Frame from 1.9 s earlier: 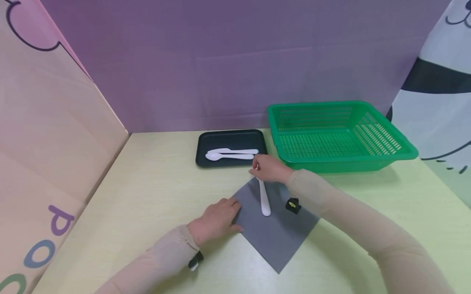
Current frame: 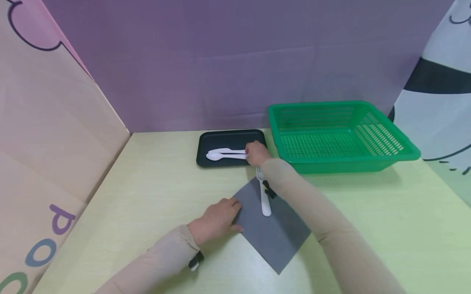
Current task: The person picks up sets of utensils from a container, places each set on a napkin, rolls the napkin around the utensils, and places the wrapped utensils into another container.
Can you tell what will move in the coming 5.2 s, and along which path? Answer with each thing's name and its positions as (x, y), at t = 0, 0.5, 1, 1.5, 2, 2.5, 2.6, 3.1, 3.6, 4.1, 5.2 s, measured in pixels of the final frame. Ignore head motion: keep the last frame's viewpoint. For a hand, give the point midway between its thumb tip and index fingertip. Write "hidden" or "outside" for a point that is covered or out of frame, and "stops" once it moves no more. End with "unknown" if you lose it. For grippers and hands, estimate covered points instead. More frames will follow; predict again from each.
white plastic spoon: (230, 156) (230, 156) (230, 156) (231, 156) (229, 154) (227, 153) (227, 153) (228, 151) (227, 150) (227, 149) (231, 144)

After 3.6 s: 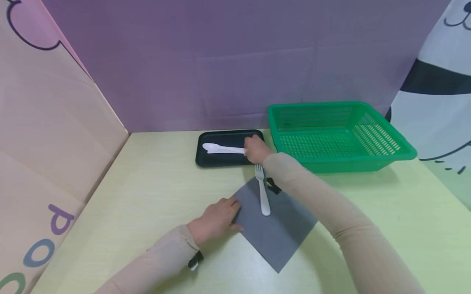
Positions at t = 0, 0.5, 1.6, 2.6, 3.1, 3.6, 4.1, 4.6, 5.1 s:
white plastic spoon: (227, 149) (227, 149) (231, 144) (232, 146) (234, 146) (236, 147) (238, 147) (240, 148) (243, 152)
right hand: (246, 151) (248, 152) (251, 150) (252, 155) (255, 157) (255, 159) (257, 162) (259, 164) (261, 168)

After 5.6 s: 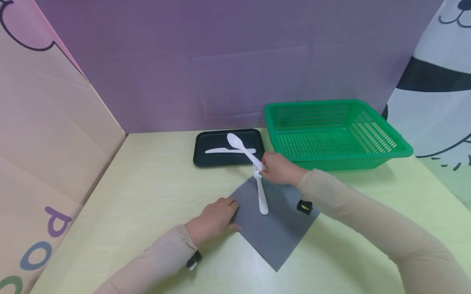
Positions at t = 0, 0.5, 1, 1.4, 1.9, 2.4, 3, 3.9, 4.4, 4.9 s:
white plastic spoon: (247, 153) (250, 155) (255, 157) (258, 161) (261, 167) (263, 172) (264, 176) (266, 180) (267, 183) (268, 186)
right hand: (263, 170) (264, 175) (268, 179) (269, 182) (271, 188) (270, 193) (270, 197) (272, 200) stops

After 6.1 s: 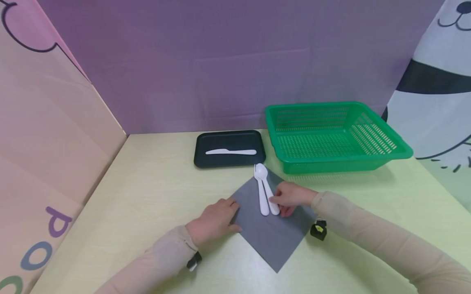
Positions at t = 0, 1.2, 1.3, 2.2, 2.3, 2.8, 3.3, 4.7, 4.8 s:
right hand: (274, 202) (273, 203) (273, 203) (272, 201) (271, 201) (271, 201) (271, 200) (269, 191) (268, 189)

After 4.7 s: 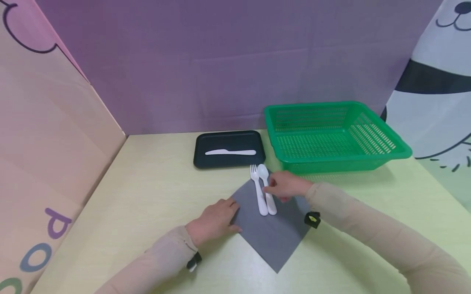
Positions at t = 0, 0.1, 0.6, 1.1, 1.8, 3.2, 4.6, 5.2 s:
right hand: (268, 191) (267, 190) (263, 183) (259, 178) (253, 172) (248, 156) (250, 151) (250, 152)

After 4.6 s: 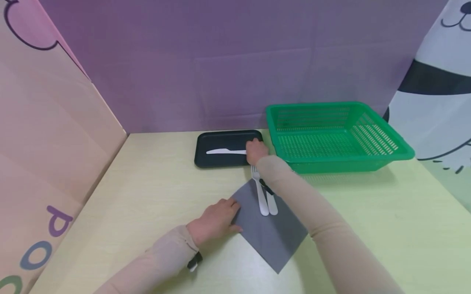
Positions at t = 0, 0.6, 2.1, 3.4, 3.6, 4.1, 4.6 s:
white plastic knife: (232, 152) (232, 152) (232, 150) (230, 144) stops

